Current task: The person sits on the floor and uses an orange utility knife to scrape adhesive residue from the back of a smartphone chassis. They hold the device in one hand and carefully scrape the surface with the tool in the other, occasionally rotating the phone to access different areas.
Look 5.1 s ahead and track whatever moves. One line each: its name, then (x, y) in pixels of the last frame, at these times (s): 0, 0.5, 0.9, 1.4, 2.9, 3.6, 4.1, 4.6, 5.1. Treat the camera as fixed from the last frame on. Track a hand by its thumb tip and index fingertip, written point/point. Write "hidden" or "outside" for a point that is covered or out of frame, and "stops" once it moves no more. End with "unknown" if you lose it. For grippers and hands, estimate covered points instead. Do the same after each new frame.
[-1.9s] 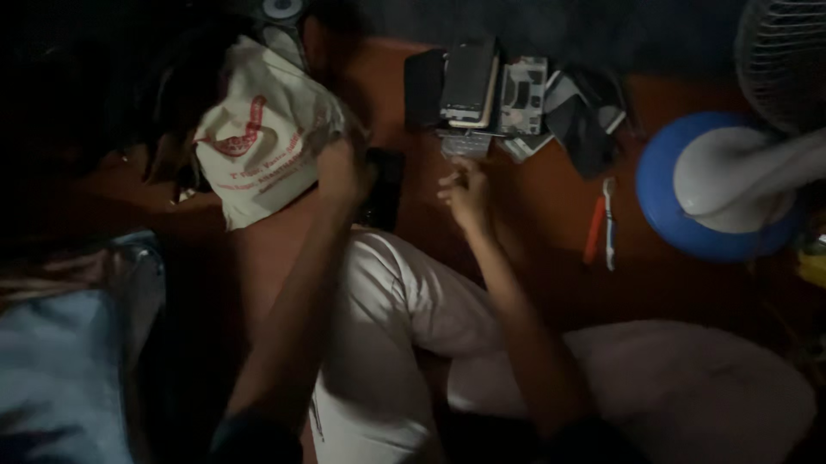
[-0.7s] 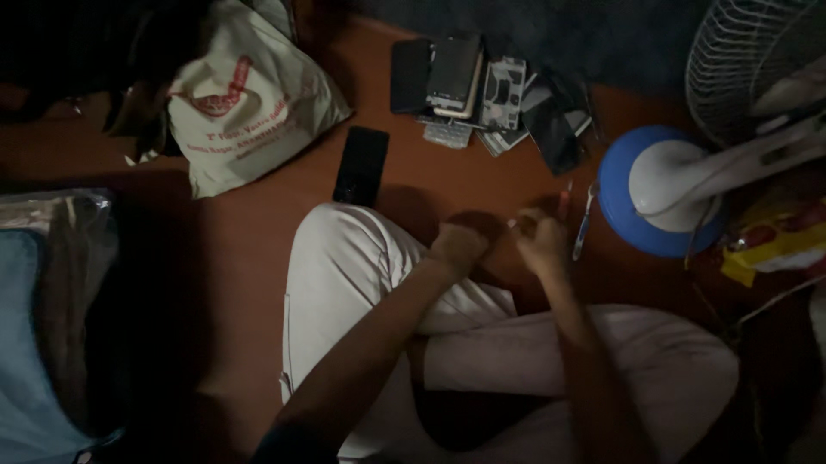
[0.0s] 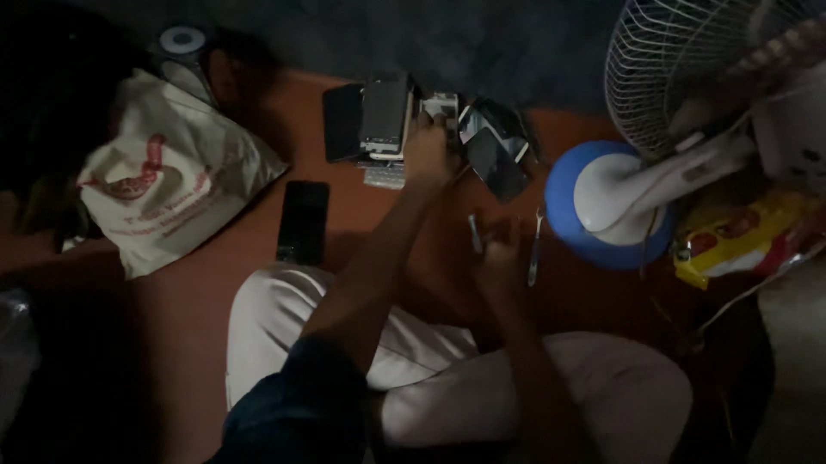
orange utility knife: (515, 235) (515, 235) (515, 235) (517, 244) (527, 207) (523, 207) (532, 201) (448, 92) (515, 191)
silver smartphone chassis: hidden hidden (379, 115) (379, 115) (379, 115) (379, 115) (384, 101) (310, 174) (395, 182)
dark grey smartphone: (385, 110) (402, 110) (364, 107) (374, 188) (418, 213) (433, 212) (473, 212) (398, 127) (408, 113)
small glue tube: (475, 235) (481, 223) (454, 226) (454, 214) stops
left hand: (454, 152)/(443, 122) (409, 119)/(378, 82) (359, 106)/(363, 109) (370, 193)/(408, 179) (367, 202)/(435, 193) (380, 206)/(440, 198) (393, 142)/(357, 103) (320, 197)/(315, 179) (368, 205)/(381, 160)
right hand: (485, 254)/(485, 242) (488, 244)/(486, 238) (483, 241)/(480, 236) (510, 248)/(521, 251) (499, 211)/(514, 197) (498, 220)/(516, 228) (508, 211)/(516, 217) (431, 101)/(444, 115) (515, 210)/(507, 194)

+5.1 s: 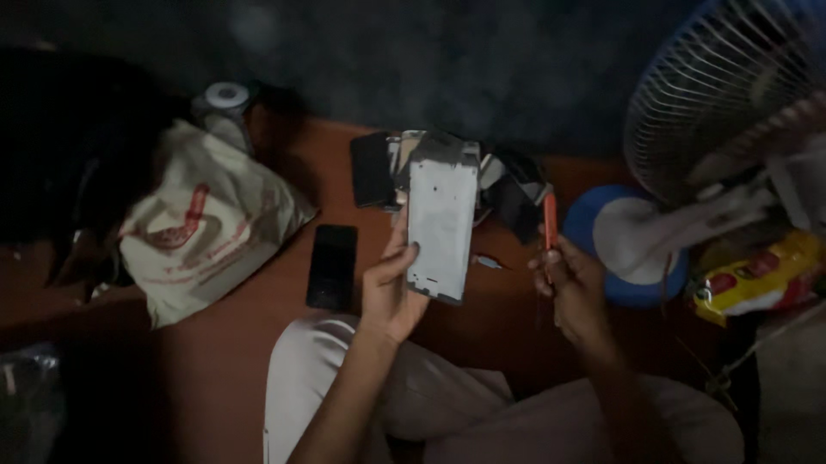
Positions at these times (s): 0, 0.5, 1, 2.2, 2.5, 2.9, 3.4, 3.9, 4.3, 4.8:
orange utility knife: (550, 229) (578, 249) (577, 289) (541, 261) (543, 255) (539, 250) (535, 246) (580, 266) (601, 312) (570, 300)
silver smartphone chassis: (440, 222) (509, 240) (486, 223) (508, 219) (514, 220) (512, 222) (510, 228) (505, 227) (502, 230) (498, 223)
left hand: (416, 244)/(423, 201) (424, 224)/(489, 221) (406, 214)/(486, 213) (397, 218)/(505, 221) (395, 228)/(501, 227) (401, 230)/(503, 230) (437, 234)/(496, 237) (428, 228)/(492, 232) (426, 228)/(492, 233) (442, 236)/(487, 229)
right hand: (551, 248)/(539, 232) (583, 247)/(555, 247) (564, 291)/(560, 275) (545, 284)/(549, 255) (547, 279)/(553, 253) (545, 279)/(545, 252) (547, 273)/(544, 243) (603, 275)/(582, 250) (583, 303)/(583, 285) (555, 291)/(566, 281)

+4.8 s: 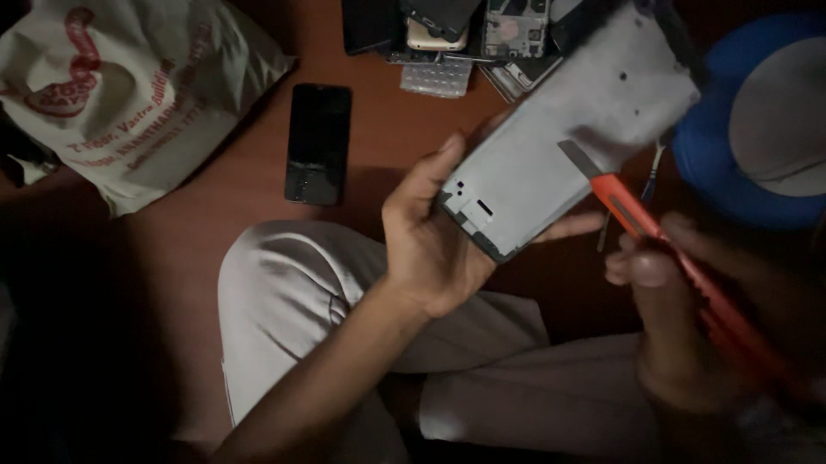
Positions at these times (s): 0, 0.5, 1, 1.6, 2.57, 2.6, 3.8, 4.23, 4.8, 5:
orange utility knife: (684, 271) (699, 267) (652, 306) (675, 288) (661, 289) (654, 296) (623, 297) (633, 301) stops
silver smartphone chassis: (570, 133) (534, 125) (436, 92) (419, 81) (420, 92) (419, 92) (418, 83) (423, 77) (438, 82) (436, 81)
left hand: (446, 140)/(533, 120) (485, 190)/(532, 100) (355, 159)/(492, 54) (341, 171)/(469, 61) (358, 163)/(445, 116) (358, 162)/(445, 117) (359, 137)/(488, 68) (353, 133)/(502, 73) (363, 140)/(498, 63) (364, 138)/(505, 64)
right hand: (656, 252)/(678, 229) (667, 298)/(670, 280) (668, 286)/(633, 273) (678, 299)/(669, 249) (629, 300)/(626, 265) (630, 303)/(626, 267) (606, 281)/(591, 253) (600, 286)/(589, 260) (601, 294)/(593, 272) (600, 295)/(589, 264)

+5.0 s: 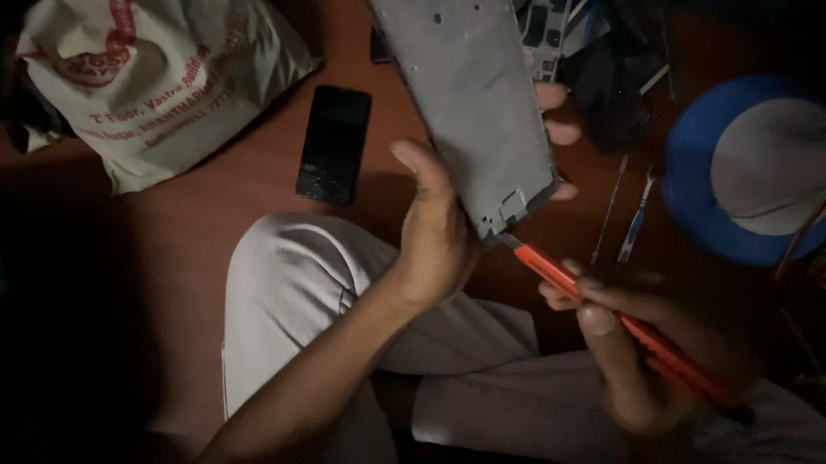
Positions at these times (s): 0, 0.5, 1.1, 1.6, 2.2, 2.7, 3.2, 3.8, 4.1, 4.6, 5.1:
orange utility knife: (622, 325) (617, 304) (659, 284) (651, 280) (601, 327) (597, 323) (598, 328) (791, 225) (714, 253) (638, 290) (607, 295)
silver smartphone chassis: (467, 103) (448, 88) (457, 90) (454, 89) (453, 89) (443, 83) (448, 84) (605, 183) (569, 137) (555, 102) (553, 104)
left hand: (399, 146)/(527, 96) (402, 154)/(509, 120) (394, 149)/(528, 92) (384, 146)/(514, 80) (379, 138)/(517, 85) (385, 131)/(499, 92) (394, 137)/(516, 69) (539, 248)/(581, 179) (511, 215)/(554, 133) (506, 133)/(520, 78) (486, 110)/(513, 64)
right hand: (590, 317)/(583, 287) (598, 285)/(588, 260) (635, 267)/(643, 253) (621, 271)/(631, 253) (571, 309)/(594, 286) (555, 304)/(570, 290) (563, 325)/(571, 313) (727, 229)/(785, 191) (760, 290)/(714, 216) (635, 289)/(627, 244) (595, 294)/(587, 253)

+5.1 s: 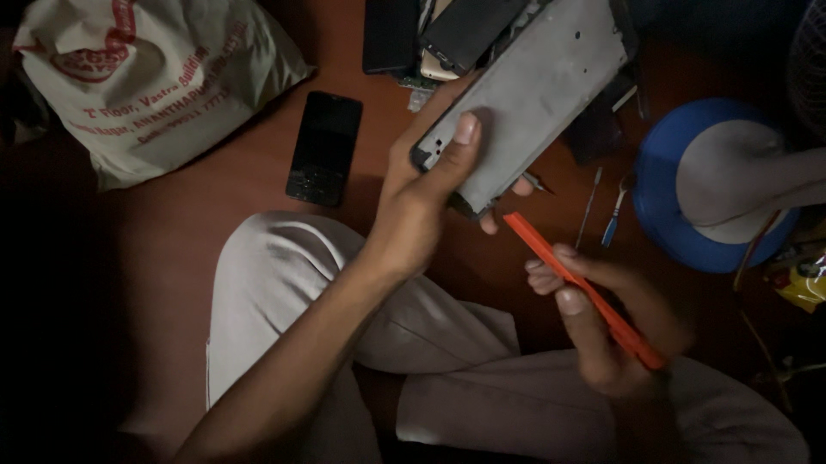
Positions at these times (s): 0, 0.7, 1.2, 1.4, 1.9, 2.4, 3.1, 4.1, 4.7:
orange utility knife: (581, 286) (591, 297) (614, 278) (617, 267) (633, 283) (628, 290) (597, 298) (579, 234) (574, 245)
silver smartphone chassis: (529, 103) (534, 112) (538, 119) (535, 116) (529, 125) (547, 140) (525, 146) (525, 129) (534, 101)
left hand: (469, 105)/(493, 69) (490, 119)/(505, 82) (482, 124)/(508, 91) (476, 119)/(506, 88) (451, 129)/(502, 89) (472, 145)/(525, 113) (448, 156)/(494, 122) (447, 123)/(518, 125) (453, 123)/(511, 117)
right hand: (570, 285)/(563, 247) (553, 282)/(574, 256) (592, 265)/(581, 241) (623, 259)/(578, 241) (637, 282)/(603, 241) (569, 258)/(587, 250) (540, 266)/(553, 261) (528, 213)/(541, 197) (524, 228)/(533, 211)

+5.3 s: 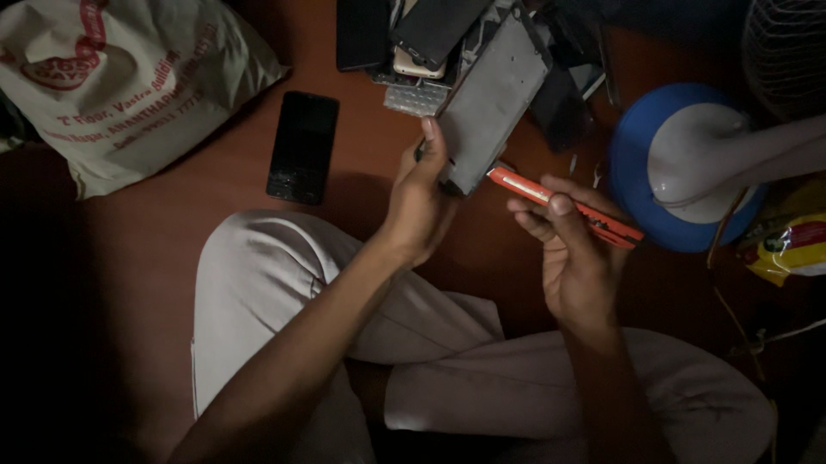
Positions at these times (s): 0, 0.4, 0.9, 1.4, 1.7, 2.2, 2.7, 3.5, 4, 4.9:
orange utility knife: (564, 206) (564, 185) (571, 192) (562, 215) (559, 217) (551, 228) (551, 226) (543, 235) (556, 223) (554, 235)
left hand: (422, 119)/(476, 117) (422, 117)/(460, 118) (421, 116)/(466, 116) (411, 108)/(474, 111) (414, 114)/(457, 113) (415, 111)/(435, 123) (415, 113)/(459, 120) (416, 110)/(436, 118) (419, 101)/(444, 120) (415, 109)/(456, 113)
right hand: (565, 197)/(551, 181) (614, 196)/(577, 169) (587, 193)/(570, 177) (560, 207)/(546, 193) (552, 210)/(542, 201) (542, 218)/(530, 211) (543, 220)/(532, 211) (541, 225)/(528, 217) (552, 222)/(539, 214) (551, 230)/(534, 223)

